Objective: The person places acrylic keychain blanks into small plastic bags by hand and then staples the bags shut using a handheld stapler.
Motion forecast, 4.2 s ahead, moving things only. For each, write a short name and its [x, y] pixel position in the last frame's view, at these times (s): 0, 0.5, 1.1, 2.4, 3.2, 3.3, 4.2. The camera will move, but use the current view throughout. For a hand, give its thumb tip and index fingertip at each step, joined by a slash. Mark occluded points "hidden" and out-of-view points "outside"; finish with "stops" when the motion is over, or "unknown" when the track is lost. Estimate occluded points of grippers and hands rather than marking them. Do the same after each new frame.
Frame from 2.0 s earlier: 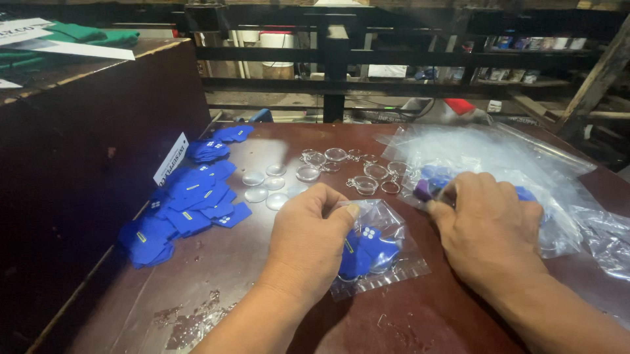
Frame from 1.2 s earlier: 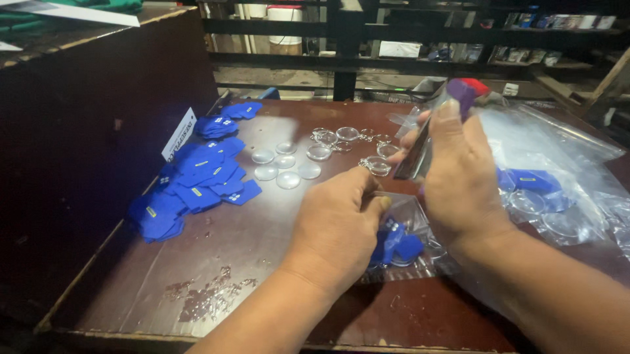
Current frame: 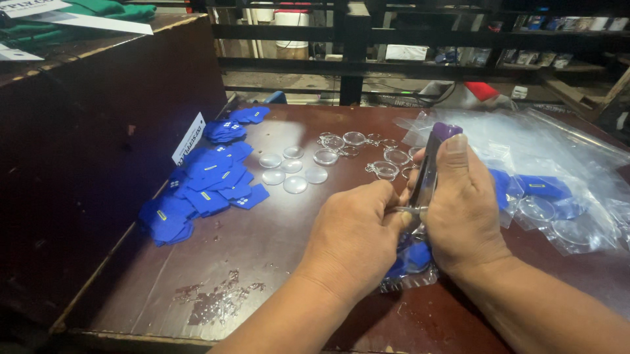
purple and metal stapler: [428, 172] [423, 175] [429, 171] [423, 171] [435, 205] [434, 216] [434, 216]
clear bag filled with blue pieces: [408, 254] [402, 256] [405, 249] [411, 249] [387, 225] [388, 229] [415, 183]
left hand: [407, 217]/[387, 223] [407, 215]/[392, 219] [404, 215]/[394, 225] [410, 214]/[397, 223] [362, 183]/[364, 169] [369, 186]/[367, 173] [355, 159]/[358, 187]
right hand: [458, 134]/[417, 157] [452, 139]/[412, 160] [461, 132]/[416, 161] [453, 131]/[408, 162] [443, 162]/[437, 197] [425, 177]/[413, 162] [450, 166]/[443, 175]

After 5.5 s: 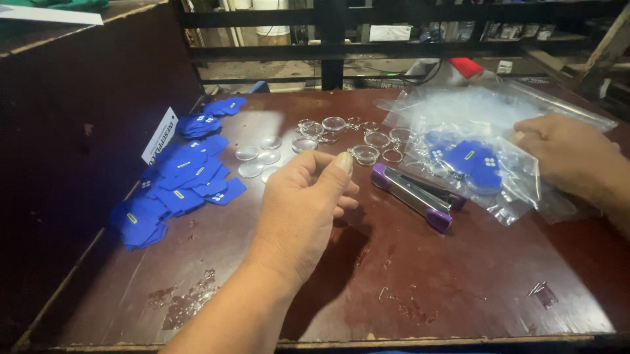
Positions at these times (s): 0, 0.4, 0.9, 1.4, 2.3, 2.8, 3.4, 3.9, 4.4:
clear bag filled with blue pieces: [477, 169] [457, 147] stops
empty clear plastic bag: hidden hidden [554, 74] [577, 41] [375, 206] [380, 220] [385, 235] [380, 220] [389, 224]
left hand: [345, 158]/[350, 174] [346, 158]/[351, 175] [346, 157]/[351, 176] [347, 161]/[349, 177] [316, 155]/[324, 167] [316, 153]/[322, 176] [343, 173]/[348, 182] [338, 180]/[341, 160] [344, 184]/[349, 182]
right hand: [514, 132]/[514, 132] [516, 137]/[513, 143] [570, 97]/[567, 88] [571, 66]/[552, 65] [427, 161]/[412, 138] [417, 180]/[408, 163] [403, 182]/[402, 135] [406, 177]/[395, 173] [405, 179]/[399, 169]

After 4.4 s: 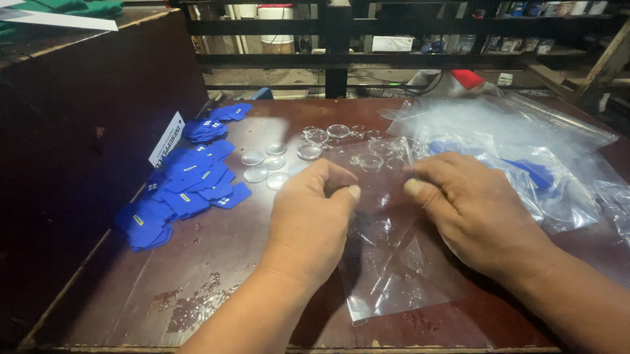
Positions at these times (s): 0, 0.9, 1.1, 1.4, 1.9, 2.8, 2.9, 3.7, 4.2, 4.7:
empty clear plastic bag: [396, 231] [389, 239] [390, 241] [390, 235] [385, 235] [384, 231] [384, 231] [375, 224] [371, 225] [372, 229]
clear round acrylic keychain blank: [380, 147] [380, 147] [380, 147] [380, 147] [381, 139] [382, 125] [397, 95] [421, 123] [412, 140] [393, 151]
left hand: [352, 191]/[356, 189] [341, 184]/[347, 193] [335, 184]/[340, 191] [339, 188]/[342, 197] [340, 189]/[345, 199] [335, 188]/[345, 189] [341, 187]/[346, 192] [330, 180]/[339, 179] [325, 178]/[331, 185] [338, 180]/[345, 186]
right hand: [412, 187]/[405, 178] [417, 169]/[412, 158] [410, 166]/[408, 164] [382, 147]/[378, 137] [374, 161]/[372, 147] [383, 120]/[379, 124] [400, 100]/[393, 103] [420, 137]/[408, 121] [409, 148]/[400, 139] [403, 153]/[392, 158]

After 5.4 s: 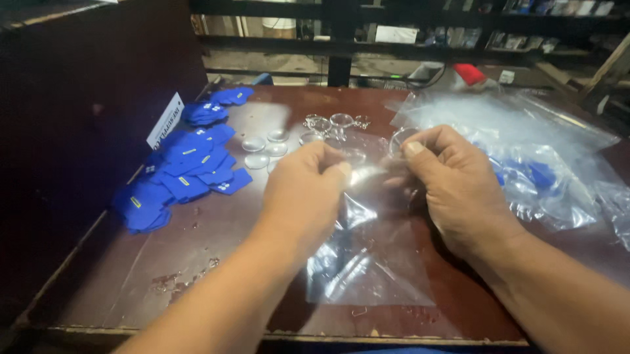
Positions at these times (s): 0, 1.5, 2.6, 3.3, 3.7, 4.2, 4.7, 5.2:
empty clear plastic bag: [369, 228] [368, 233] [374, 242] [367, 234] [370, 238] [369, 236] [369, 233] [360, 229]
clear round acrylic keychain blank: [406, 144] [387, 149] [375, 156] [396, 226] [396, 226] [396, 226] [389, 219] [411, 154]
left hand: [344, 169]/[348, 176] [335, 166]/[337, 166] [342, 170]/[346, 172] [333, 165]/[339, 163] [333, 166]/[341, 167] [333, 164]/[340, 166] [332, 162]/[339, 162] [331, 159]/[337, 158]
right hand: [408, 143]/[399, 152] [386, 140]/[383, 147] [377, 150]/[370, 155] [399, 156]/[387, 141] [398, 162]/[384, 149] [380, 183]/[381, 169] [387, 220]/[378, 208] [418, 149]/[417, 164]

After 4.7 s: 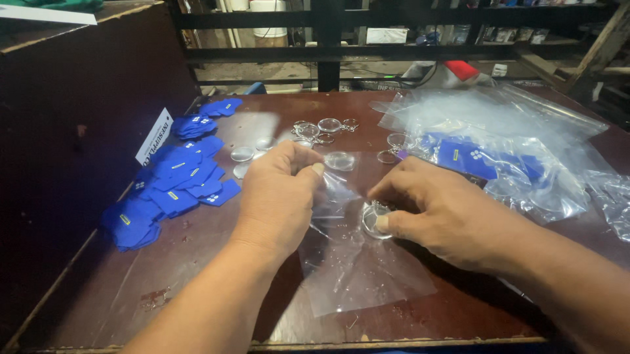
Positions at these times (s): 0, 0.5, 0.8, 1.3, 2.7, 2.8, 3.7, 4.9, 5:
empty clear plastic bag: [359, 236] [350, 232] [348, 237] [344, 247] [343, 222] [343, 222] [345, 222] [353, 252] [350, 254]
clear round acrylic keychain blank: [378, 221] [393, 155] [375, 116] [361, 156] [370, 185] [370, 185] [368, 192] [388, 141] [384, 143]
left hand: [318, 168]/[325, 167] [316, 165]/[323, 164] [319, 167]/[327, 171] [324, 171]/[330, 172] [301, 164]/[309, 156] [301, 164]/[310, 156] [302, 162]/[310, 157] [334, 179]/[337, 181] [336, 179]/[338, 182]
right hand: [375, 222]/[367, 211] [400, 150]/[400, 165] [380, 116]/[370, 119] [362, 145]/[361, 159] [376, 182]/[373, 166] [380, 183]/[371, 173] [367, 174]/[382, 187] [389, 131]/[382, 135] [384, 134]/[378, 142]

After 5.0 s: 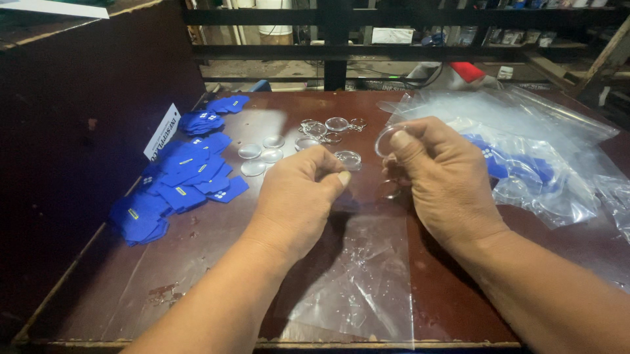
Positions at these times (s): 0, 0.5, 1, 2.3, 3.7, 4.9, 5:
empty clear plastic bag: [356, 253] [356, 254] [355, 253] [353, 235] [355, 257] [355, 253] [357, 251]
clear round acrylic keychain blank: [394, 143] [383, 156] [376, 162] [366, 191] [373, 168] [376, 188] [365, 184]
left hand: [344, 177]/[345, 181] [343, 178]/[346, 181] [342, 172]/[343, 177] [319, 165]/[326, 173] [346, 177]/[345, 188] [342, 169]/[345, 181] [340, 166]/[343, 179]
right hand: [394, 133]/[388, 141] [379, 145]/[377, 159] [373, 155]/[370, 165] [355, 192]/[368, 184] [376, 164]/[373, 172] [385, 149]/[375, 165] [395, 144]/[380, 152]

